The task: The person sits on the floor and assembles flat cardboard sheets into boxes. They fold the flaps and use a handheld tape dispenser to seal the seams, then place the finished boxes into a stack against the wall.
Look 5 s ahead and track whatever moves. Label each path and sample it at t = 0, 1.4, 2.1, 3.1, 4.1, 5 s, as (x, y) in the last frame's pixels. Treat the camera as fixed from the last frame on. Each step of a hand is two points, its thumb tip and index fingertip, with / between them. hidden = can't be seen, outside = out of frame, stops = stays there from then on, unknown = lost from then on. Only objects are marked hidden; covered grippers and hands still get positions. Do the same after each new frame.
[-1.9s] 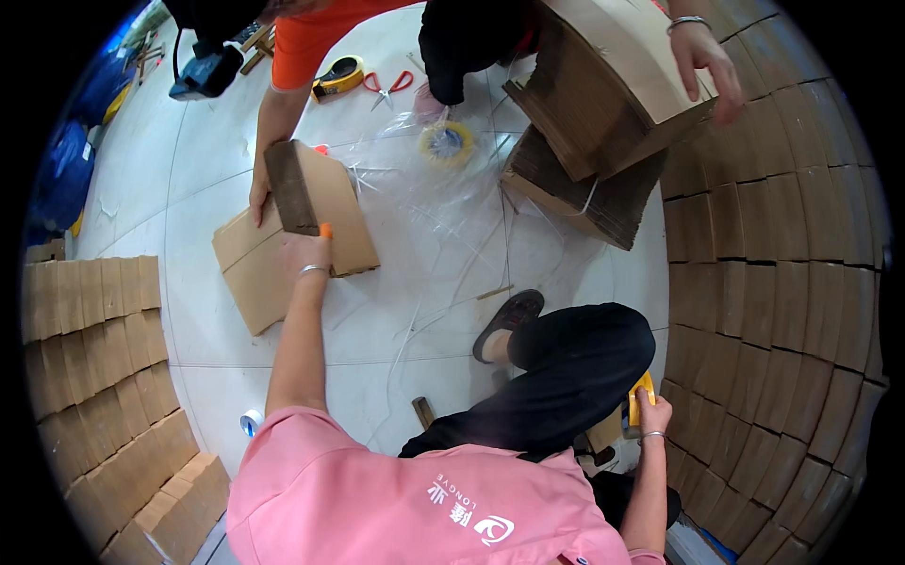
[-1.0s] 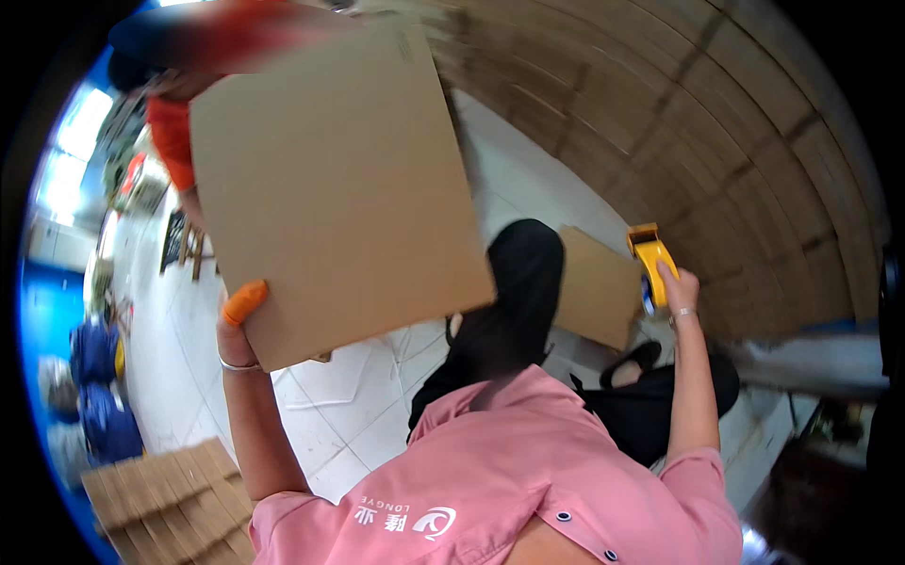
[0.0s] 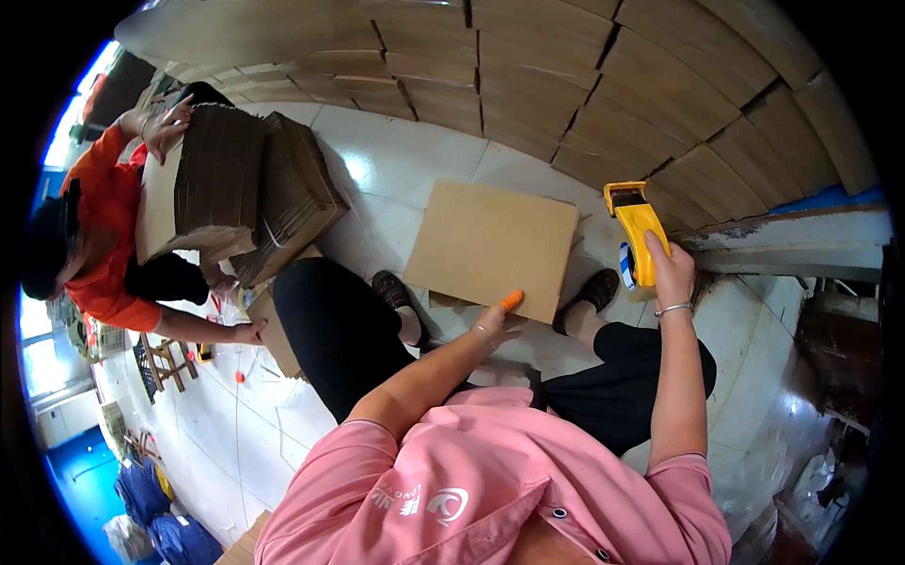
yellow tape dispenser: (639, 233) (529, 227) (555, 247) (655, 256) (599, 282) (584, 231)
bundle of flat cardboard sheets: (492, 250) (540, 237) (540, 237) (540, 237) hidden hidden
bundle of flat cardboard sheets: (276, 332) (325, 312) (300, 304) (442, 210) (507, 254) (478, 257)
brown cardboard box: hidden hidden hidden hidden (508, 247) (535, 231)
left hand: (517, 297)/(518, 303) (309, 348)/(338, 355) (280, 328)/(293, 331) (353, 247)/(371, 225) (448, 224)/(427, 212) (505, 329)/(503, 280)
right hand: (646, 231)/(642, 247) (534, 219)/(544, 233) (563, 245)/(569, 258) (664, 259)/(654, 265) (598, 272)/(596, 286) (573, 232)/(573, 233)

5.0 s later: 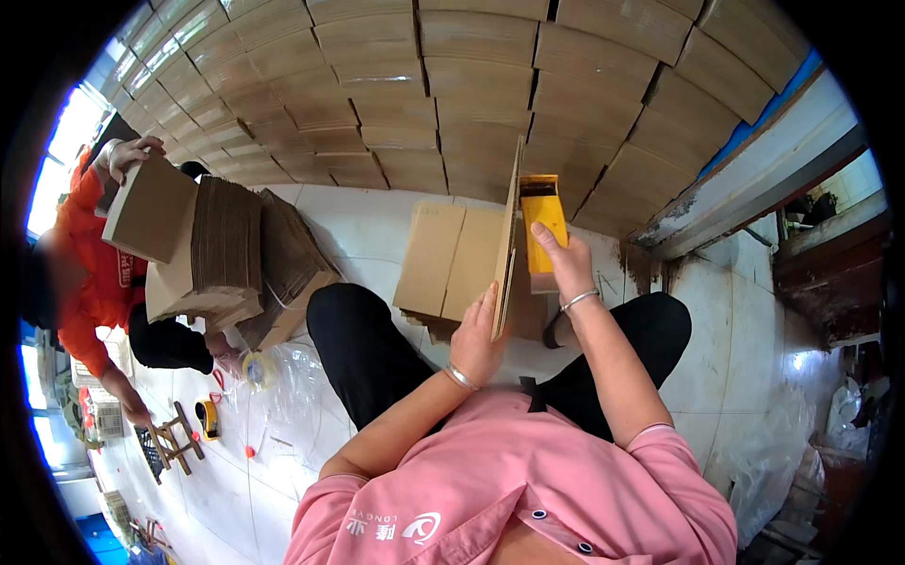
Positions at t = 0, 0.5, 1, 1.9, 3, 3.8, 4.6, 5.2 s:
yellow tape dispenser: (544, 229) (551, 220) (543, 218) (581, 203) (555, 217) (556, 225) (549, 235) (499, 198)
brown cardboard box: (508, 240) (517, 244) (515, 246) (468, 235) (473, 234) (483, 240) (464, 240) (434, 260)
left hand: (502, 329)/(492, 284) (501, 233)/(482, 199) (503, 195)/(490, 147) (403, 205)/(400, 194) (422, 185)/(410, 172) (470, 221)/(452, 206) (497, 272)/(500, 204) (459, 282)/(459, 217)
right hand: (536, 229)/(537, 235) (527, 245)/(544, 245) (531, 256)/(555, 248) (563, 223)/(573, 221) (546, 244)/(562, 243) (536, 247)/(552, 250) (534, 248)/(541, 250) (536, 204)/(521, 208)

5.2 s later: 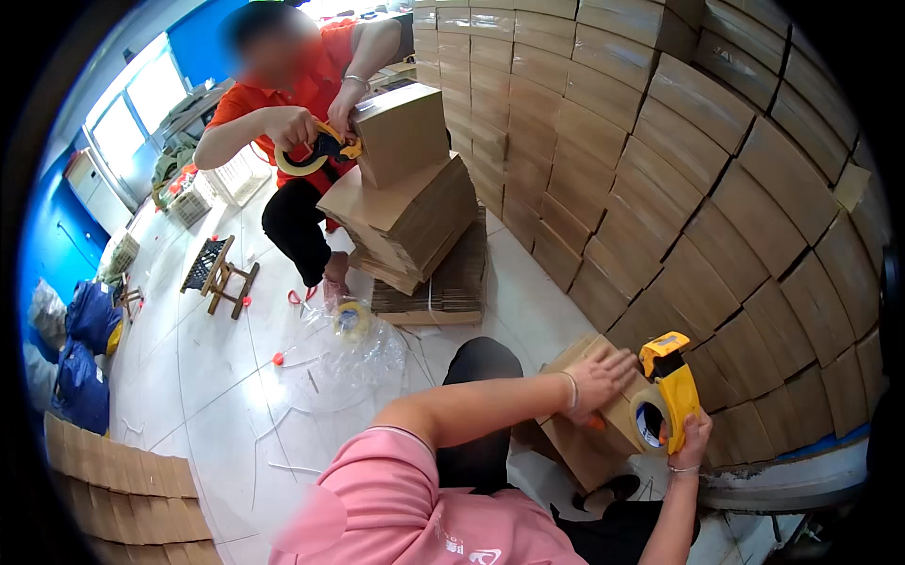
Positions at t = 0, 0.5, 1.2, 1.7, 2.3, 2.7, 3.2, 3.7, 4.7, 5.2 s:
yellow tape dispenser: (673, 388) (663, 389) (655, 386) (657, 392) (655, 388) (648, 391) (715, 481) (645, 472) (691, 432) (685, 439)
brown cardboard box: (601, 395) (623, 395) (623, 395) (623, 395) (621, 388) (633, 398) (664, 401) (667, 413) (790, 83) (801, 110)
left hand: (591, 419)/(630, 375) (603, 345)/(604, 338) (608, 333)/(609, 340) (567, 340)/(564, 346) (578, 413)/(581, 365) (588, 405)/(626, 345) (582, 393)/(620, 339) (596, 430)/(656, 399) (766, 24)/(742, 40) (790, 85)/(748, 55)
right hand: (695, 413)/(677, 405) (681, 415)/(672, 407) (669, 405)/(667, 405) (672, 410)/(672, 411) (670, 402)/(670, 405) (661, 403)/(664, 406) (725, 486)/(722, 486) (642, 471)/(650, 472) (694, 437)/(691, 452) (685, 444)/(685, 460)

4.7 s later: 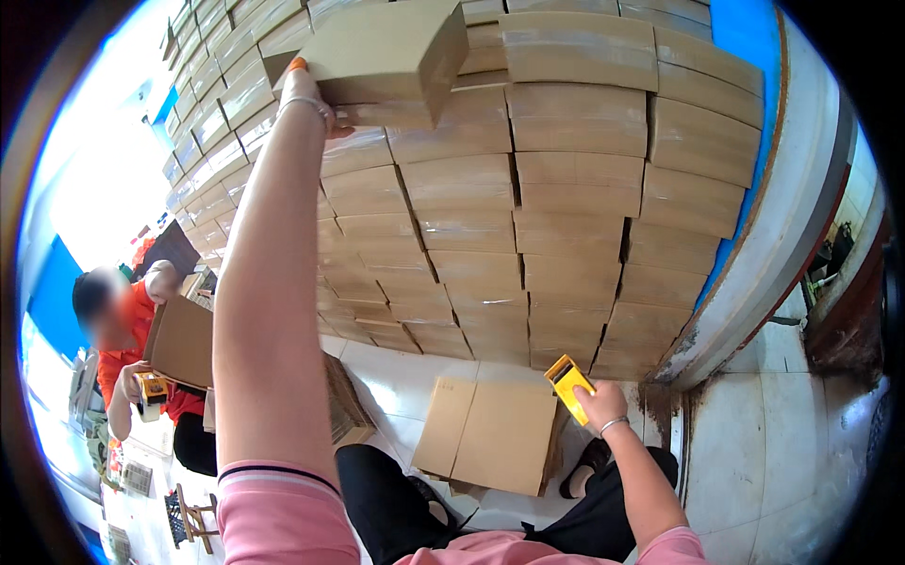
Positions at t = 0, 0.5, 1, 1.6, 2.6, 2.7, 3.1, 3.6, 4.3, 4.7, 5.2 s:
yellow tape dispenser: (571, 387) (565, 399) (547, 404) (513, 409) (594, 406) (565, 423) (540, 402) (514, 400) (530, 318) (557, 362) (542, 382)
brown cardboard box: (379, 64) (433, 58) hidden hidden hidden hidden hidden hidden hidden hidden hidden
brown cardboard box: (488, 432) (488, 432) (488, 432) (489, 428) (451, 395) (469, 404) (496, 415) (485, 427) (463, 418) (467, 416) (476, 422)
left hand: (310, 52)/(323, 80) (399, 55)/(362, 70) (401, 411)/(389, 411) (450, 434)/(434, 432) (419, 433)/(419, 423) (427, 439)/(425, 428) (461, 474)/(460, 451) (486, 382)/(474, 347) (410, 412)/(423, 378) (415, 409)/(414, 376) (460, 438)/(449, 403)
right hand: (575, 389)/(591, 398) (566, 404)/(585, 411) (546, 406)/(557, 411) (511, 419)/(517, 416) (574, 415)/(579, 414) (558, 422)/(561, 424) (525, 403)/(532, 408) (492, 412)/(507, 411) (519, 361)/(544, 344) (539, 385)/(553, 380) (524, 417)/(557, 402)

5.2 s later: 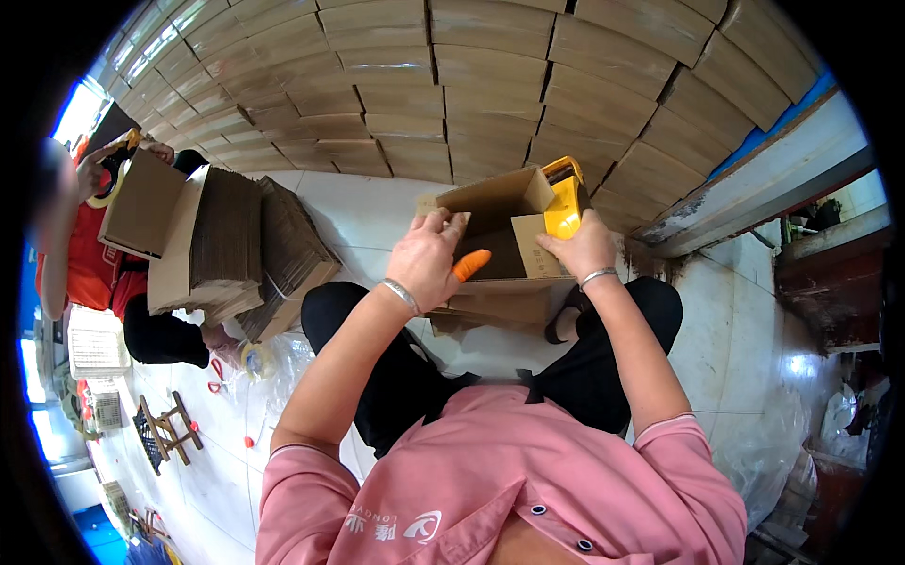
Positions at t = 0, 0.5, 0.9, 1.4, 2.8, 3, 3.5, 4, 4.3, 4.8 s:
yellow tape dispenser: (563, 201) (562, 189) (564, 191) (588, 161) (506, 218) (507, 220) (500, 223) (500, 228) (554, 220) (593, 251)
brown cardboard box: (492, 237) (486, 235) (494, 228) (492, 242) (462, 257) (462, 257) (462, 257) (481, 261) (488, 243) (497, 233)
left hand: (474, 257)/(459, 214) (489, 276)/(454, 240) (494, 238)/(459, 167) (486, 232)/(469, 205) (380, 206)/(388, 208) (383, 221)/(389, 226) (412, 256)/(407, 253) (457, 278)/(449, 197) (446, 260)/(452, 196) (448, 266)/(450, 194)
right hand: (541, 238)/(577, 227) (542, 230)/(577, 217) (547, 223)/(574, 218) (611, 180)/(596, 184) (536, 229)/(535, 222) (537, 228)/(539, 224) (522, 226)/(530, 225) (522, 234)/(529, 228) (581, 232)/(584, 229) (604, 261)/(615, 256)

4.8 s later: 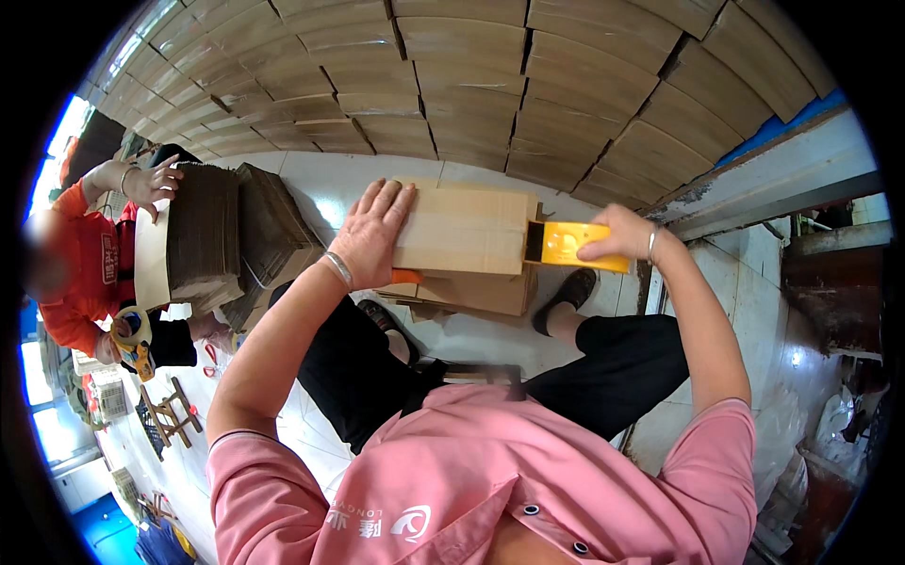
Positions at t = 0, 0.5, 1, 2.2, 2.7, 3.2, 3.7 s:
yellow tape dispenser: (574, 244) (549, 186) (591, 186) (559, 208) (556, 210) (549, 214) (548, 217)
left hand: (410, 262)/(409, 185) (409, 273)/(405, 192) (117, 100)/(172, 68) unknown
right hand: (585, 257)/(601, 249) (538, 225)/(565, 224) (585, 203)/(604, 211) (563, 221)/(579, 227) (560, 224)/(576, 229) (552, 227)/(570, 231) (549, 232)/(568, 234)

